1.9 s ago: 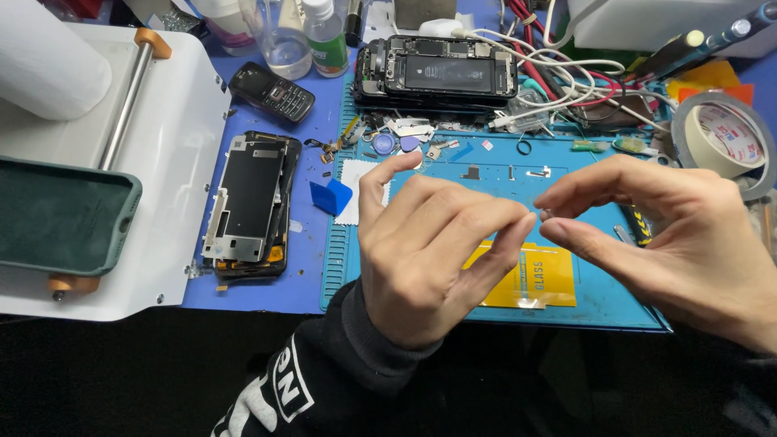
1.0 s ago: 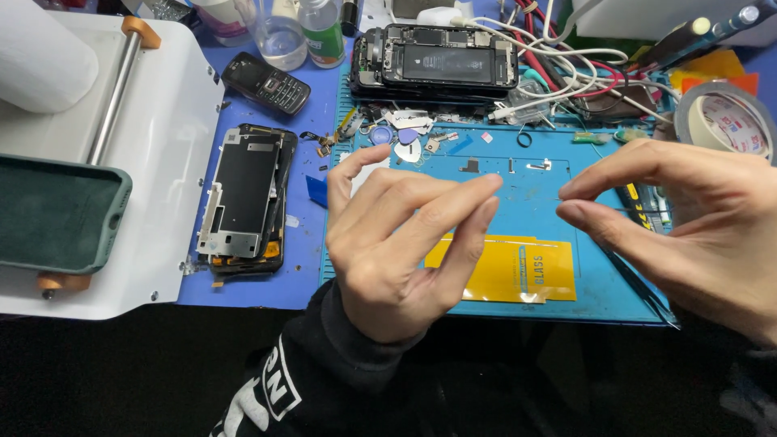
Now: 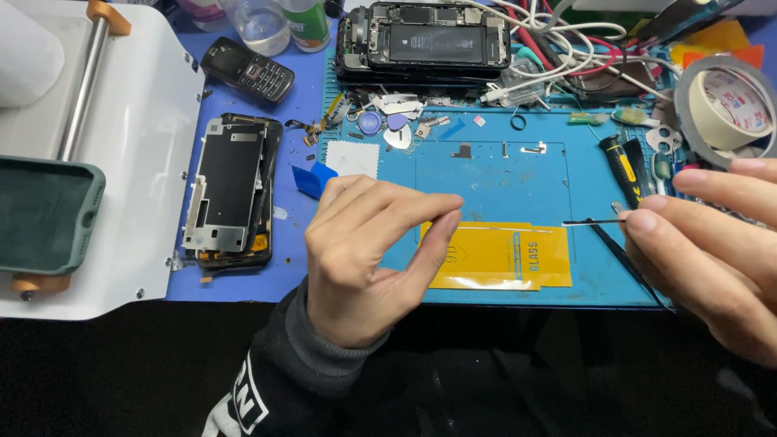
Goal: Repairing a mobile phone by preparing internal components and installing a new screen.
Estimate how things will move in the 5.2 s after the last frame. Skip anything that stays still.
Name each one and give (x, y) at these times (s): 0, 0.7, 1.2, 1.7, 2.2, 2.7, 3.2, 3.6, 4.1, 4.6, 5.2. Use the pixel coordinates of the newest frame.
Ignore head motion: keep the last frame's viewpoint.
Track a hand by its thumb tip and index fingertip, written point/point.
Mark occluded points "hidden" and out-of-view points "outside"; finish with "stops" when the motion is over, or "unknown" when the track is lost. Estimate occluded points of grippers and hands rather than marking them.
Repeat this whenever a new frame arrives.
opened black iPhone body with exposed battery: (425, 36) (425, 36) (452, 15) (459, 5) (462, 19) (473, 53) (453, 130) (452, 264) (504, 307) (508, 306) (509, 295)
thin adhesive strip: (595, 222) (649, 230) (724, 240) (717, 242) (720, 239) (734, 234) (747, 242) (757, 266) (671, 297) (591, 294) (549, 276)
left hand: (450, 217)/(450, 201) (475, 230)/(473, 173) (439, 61)/outside (428, 50)/outside (430, 55)/outside (442, 94)/(431, 16) (429, 171)/(418, 88) (437, 318)/(423, 228) (484, 354)/(477, 286) (494, 356)/(491, 240) (483, 361)/(429, 230)
right hand: (631, 259)/(636, 230) (667, 236)/(666, 244) (731, 252)/(723, 262) (722, 250)/(716, 258) (727, 247)/(717, 259) (739, 245)/(728, 253) (753, 250)/(744, 266) (755, 278)/(753, 290) (687, 297)/(690, 297) (610, 293)/(617, 291) (568, 278)/(576, 274)

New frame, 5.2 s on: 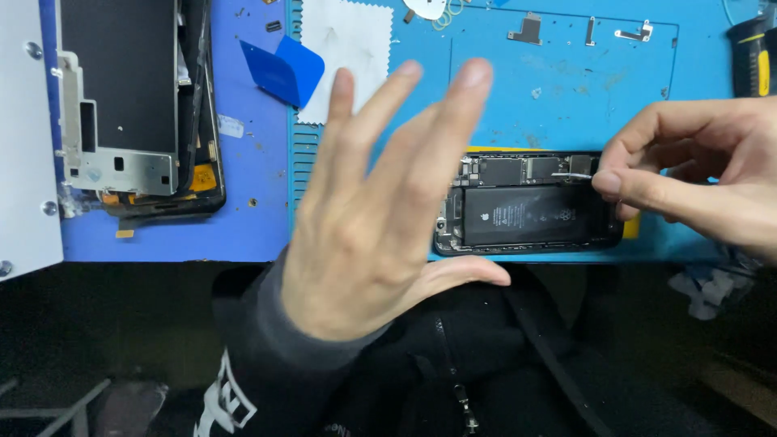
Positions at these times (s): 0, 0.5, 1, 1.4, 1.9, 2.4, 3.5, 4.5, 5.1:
thin adhesive strip: (577, 176) (517, 155) (488, 147) (483, 150) (509, 116) hidden outside outside outside
left hand: (496, 302)/(469, 106) (472, 255)/(411, 146) (457, 246)/(412, 151) (456, 249)/(411, 154) (461, 253)/(411, 158) (473, 243)/(468, 168) (654, 220)/(630, 221) (705, 269)/(759, 279) (662, 326)/(757, 323)
right hand: (604, 182)/(614, 177) (546, 158)/(560, 152) (511, 140)/(526, 135) (505, 147)/(521, 144) (537, 116)/(550, 117) outside/(773, 82) outside (766, 308)/outside (725, 271)/outside

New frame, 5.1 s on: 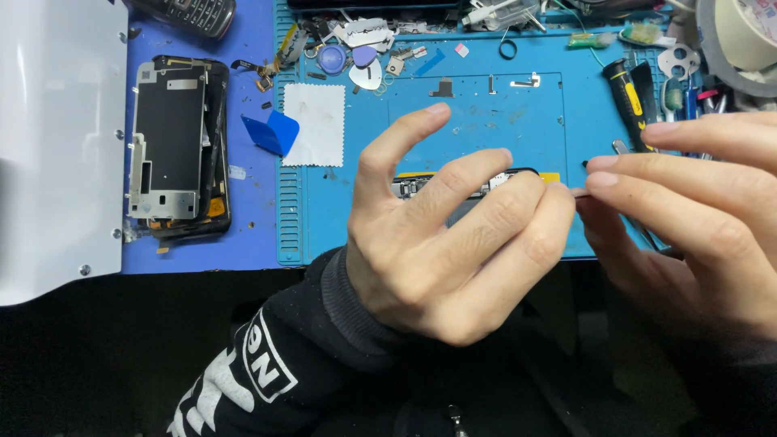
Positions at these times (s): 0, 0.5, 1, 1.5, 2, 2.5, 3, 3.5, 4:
thin adhesive strip: (579, 194) (603, 213) (591, 205) (579, 205) (559, 199) (556, 199) (562, 193) (570, 186) (601, 167)
left hand: (501, 216)/(539, 194) (502, 204)/(538, 173) (502, 224)/(540, 204) (497, 222)/(530, 217) (501, 212)/(520, 202) (511, 211)/(530, 188) (515, 207)/(547, 185) (543, 206)/(553, 192) (511, 198)/(548, 169)
right hand: (584, 200)/(600, 184) (622, 221)/(647, 212) (604, 207)/(637, 194) (584, 209)/(615, 194) (566, 202)/(594, 178) (555, 206)/(578, 181) (553, 201)/(586, 174) (568, 187)/(601, 154) (624, 175)/(679, 111)

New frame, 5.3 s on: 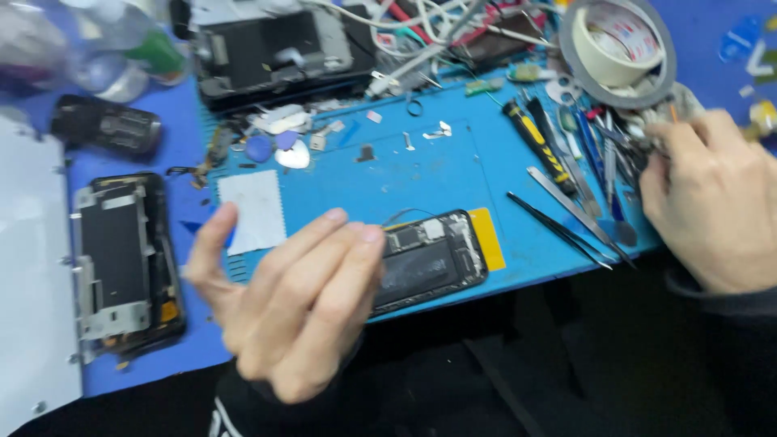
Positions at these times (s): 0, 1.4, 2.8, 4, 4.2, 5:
thin adhesive strip: (404, 215) (409, 233) (412, 256) (478, 204) (472, 202) (468, 200)
small metal scissors: (649, 143) (487, 295) (509, 280) (531, 248) (527, 242) (522, 237)
left hand: (370, 233)/(371, 232) (374, 269)/(388, 245) (380, 275)/(371, 258) (223, 366)/(201, 386) (229, 353)/(203, 361) (222, 345)/(199, 332)
right hand: (655, 154)/(656, 138) (519, 328)/(506, 311) (537, 316)/(538, 304) (541, 284)/(541, 267) (537, 278)/(537, 258) (529, 273)/(527, 252)

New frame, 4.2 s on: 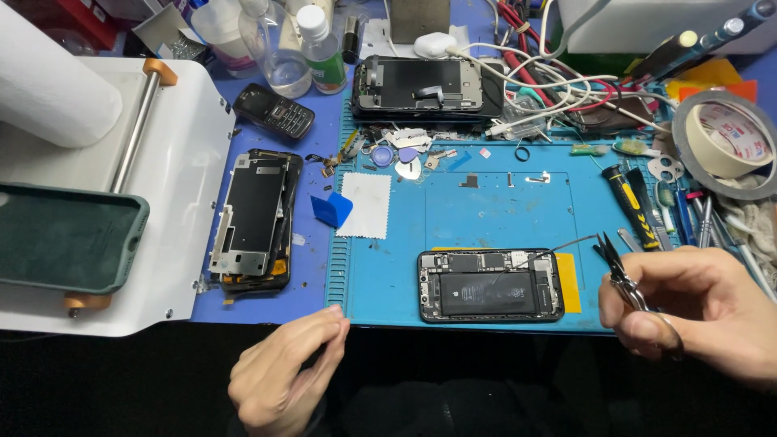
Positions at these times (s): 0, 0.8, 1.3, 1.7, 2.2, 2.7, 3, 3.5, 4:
small metal scissors: (626, 286) (622, 282) (622, 281) (623, 281) (629, 281) (632, 277) (629, 279) (620, 277) (614, 276)
left hand: (346, 317)/(332, 316) (339, 311)/(330, 293) (325, 313)/(316, 307) (332, 321)/(314, 333) (284, 351)/(276, 342) (246, 412)/(245, 404) (255, 397)/(255, 388) (329, 387)/(345, 370) (432, 323)/(433, 307)
right hand: (630, 327)/(628, 310) (622, 320)/(618, 303) (622, 321)/(617, 300) (623, 319)/(615, 298) (631, 317)/(620, 294) (635, 316)/(624, 294) (634, 316)/(622, 295) (626, 318)/(615, 295) (621, 313)/(613, 295)

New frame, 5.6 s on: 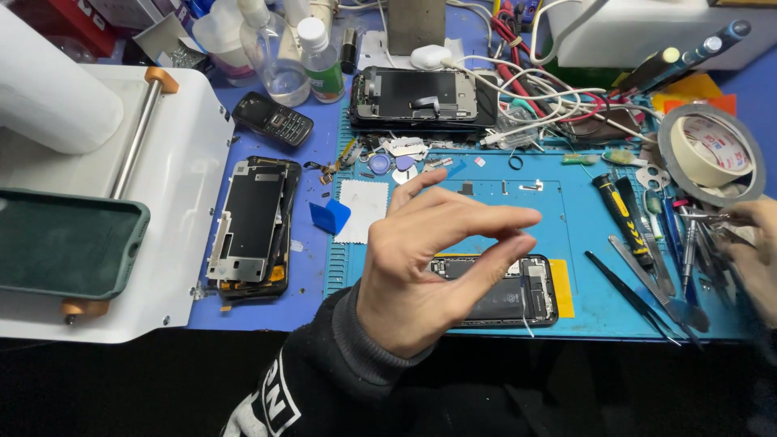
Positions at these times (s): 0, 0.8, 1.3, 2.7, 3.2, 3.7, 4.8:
opened black iPhone body with exposed battery: (488, 291) (488, 291) (488, 291) (497, 327) (506, 329) (508, 330) (511, 335)
thin adhesive strip: (522, 297) (516, 273) (517, 260) (494, 307) (502, 310) (495, 313) (466, 306)
small metal scissors: (732, 233) (720, 245) (699, 265) hidden hidden hidden hidden
left hand: (521, 249)/(525, 226) (496, 238)/(454, 158) (502, 255)/(460, 172) (431, 340)/(406, 311) (438, 336)/(411, 305) (436, 338)/(414, 303) (439, 343)/(416, 305)
right hand: (726, 240)/(727, 217) (692, 244)/(698, 234) (530, 263)/(526, 248) (512, 308)/(524, 305) (524, 308)/(534, 302) (510, 310)/(528, 307) (508, 313)/(526, 310)

